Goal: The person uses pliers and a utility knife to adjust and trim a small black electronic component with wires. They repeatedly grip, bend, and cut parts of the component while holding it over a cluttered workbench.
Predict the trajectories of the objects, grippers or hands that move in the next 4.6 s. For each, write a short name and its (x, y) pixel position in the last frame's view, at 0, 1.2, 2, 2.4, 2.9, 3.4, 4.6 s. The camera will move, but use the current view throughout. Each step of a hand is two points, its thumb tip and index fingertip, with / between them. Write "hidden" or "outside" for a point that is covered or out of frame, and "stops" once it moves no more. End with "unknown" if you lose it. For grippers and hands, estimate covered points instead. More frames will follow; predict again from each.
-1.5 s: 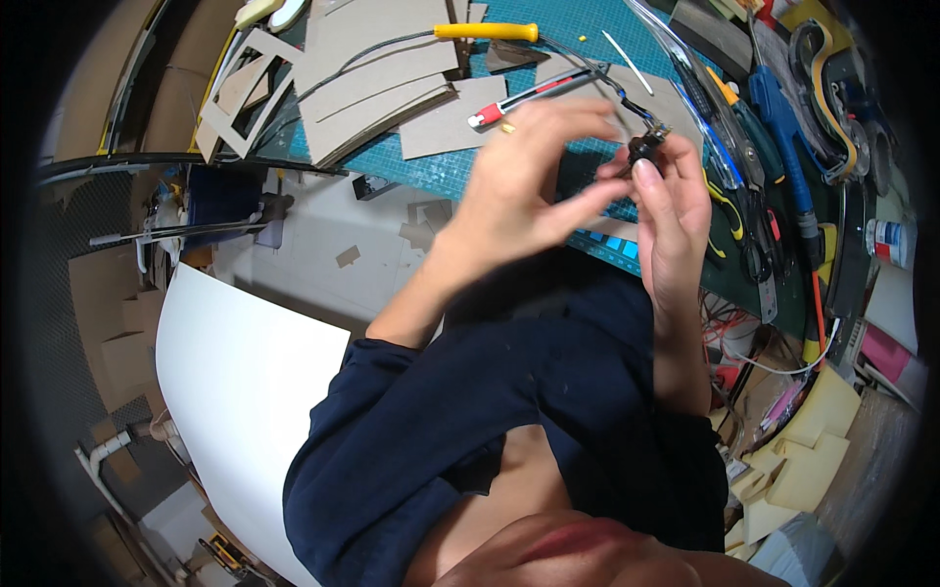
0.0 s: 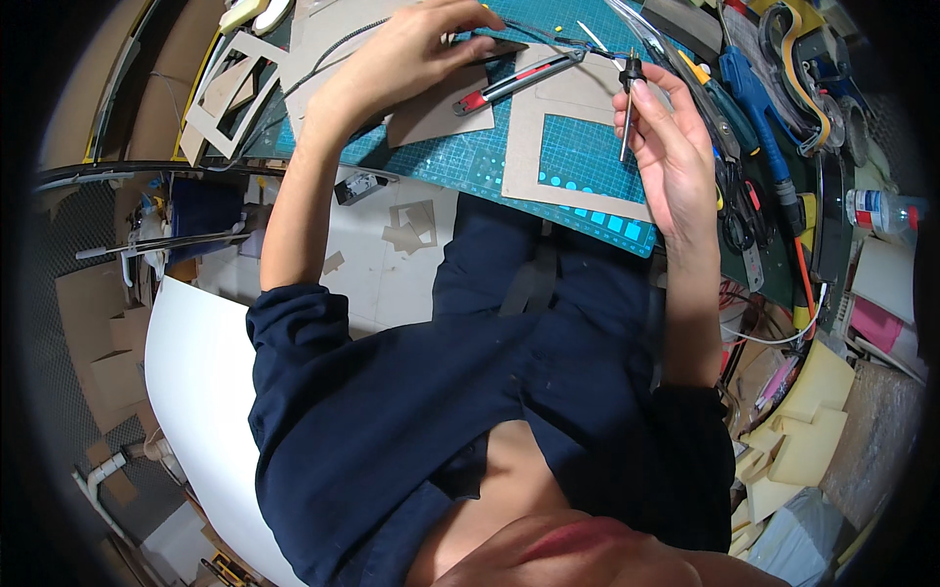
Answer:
black heating element with rod and wires: (632, 75) (634, 75) (606, 80) (607, 87) (609, 89) (609, 85) (566, 108)
pointed metal iron head: (499, 48) (477, 9) (499, 34) (524, 35) (548, 30) (556, 22) outside
left hand: (486, 42)/(492, 23) (436, 20)/(466, 35) (468, 39)/(489, 20) (485, 37)/(510, 20) (506, 23)/(534, 14) (522, 11)/(536, 4) outside
right hand: (648, 93)/(634, 68) (622, 90)/(615, 66) (626, 85)/(577, 58) (627, 85)/(583, 70) (624, 88)/(582, 72) (620, 89)/(577, 68) (559, 124)/(569, 101)

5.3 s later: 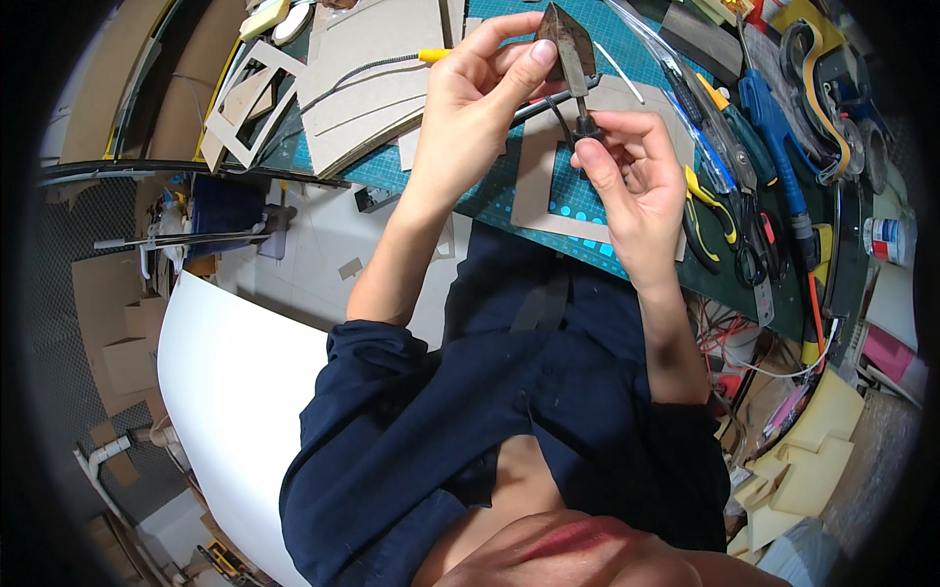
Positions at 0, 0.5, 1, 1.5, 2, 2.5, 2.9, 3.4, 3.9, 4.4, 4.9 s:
black heating element with rod and wires: (585, 129) (576, 140) (557, 155) (506, 144) (518, 143) (519, 148) (511, 152) (532, 154) (544, 154) stops
pointed metal iron head: (566, 45) (566, 60) (536, 74) (476, 74) (490, 68) (498, 73) (504, 73) (511, 68) (516, 72) stops
small metal screw: hidden hidden hidden hidden hidden hidden hidden (547, 80) (535, 96) (541, 99) (541, 104)
left hand: (537, 52)/(534, 24) (553, 72)/(567, 33) (551, 138)/(534, 54) (487, 112)/(496, 76) (499, 109)/(499, 72) (506, 115)/(514, 75) (501, 111)/(529, 75) (521, 119)/(522, 71) (540, 124)/(525, 73) (543, 125)/(525, 76) (546, 129)/(526, 81)
right hand: (575, 147)/(592, 121) (558, 159)/(588, 130) (537, 174)/(580, 151) (572, 150)/(603, 118) (683, 17)/(677, 5) outside outside (552, 74)/(547, 77) (540, 104)/(541, 100) (546, 104)/(552, 99) (547, 111)/(552, 103)

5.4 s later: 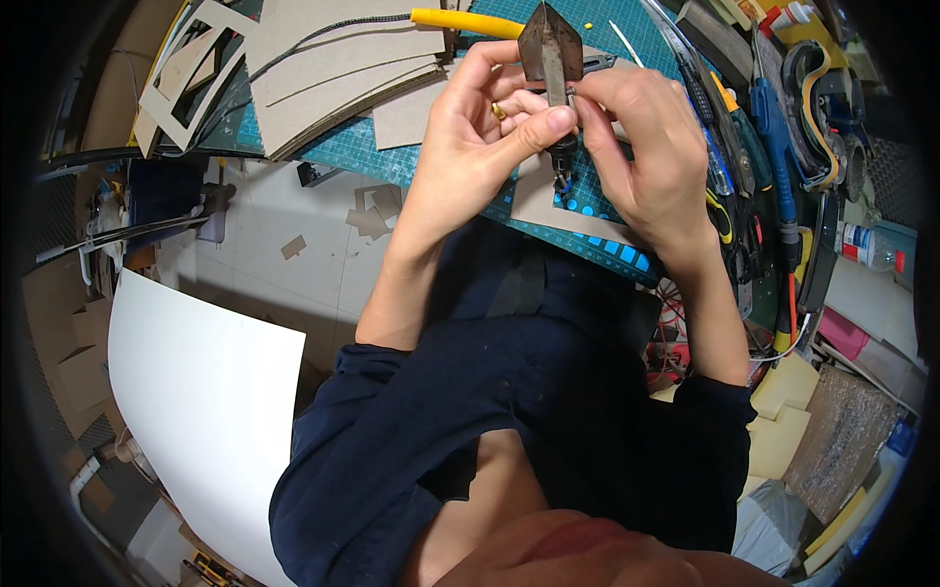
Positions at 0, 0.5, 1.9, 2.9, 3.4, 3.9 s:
black heating element with rod and wires: (562, 154) (563, 153) (560, 152) (558, 155) (549, 150) (544, 138)
pointed metal iron head: (551, 48) (552, 48) (542, 47) (543, 48) (528, 52) (522, 41)
left hand: (567, 119)/(545, 56) (568, 119)/(547, 55) (565, 128)/(530, 42) (566, 129)/(533, 44) (544, 121)/(515, 46) (535, 102)/(525, 45)
right hand: (580, 108)/(585, 90) (581, 102)/(589, 86) (576, 106)/(588, 87) (560, 102)/(577, 102) (550, 104)/(564, 104) (698, 112)/(712, 95)

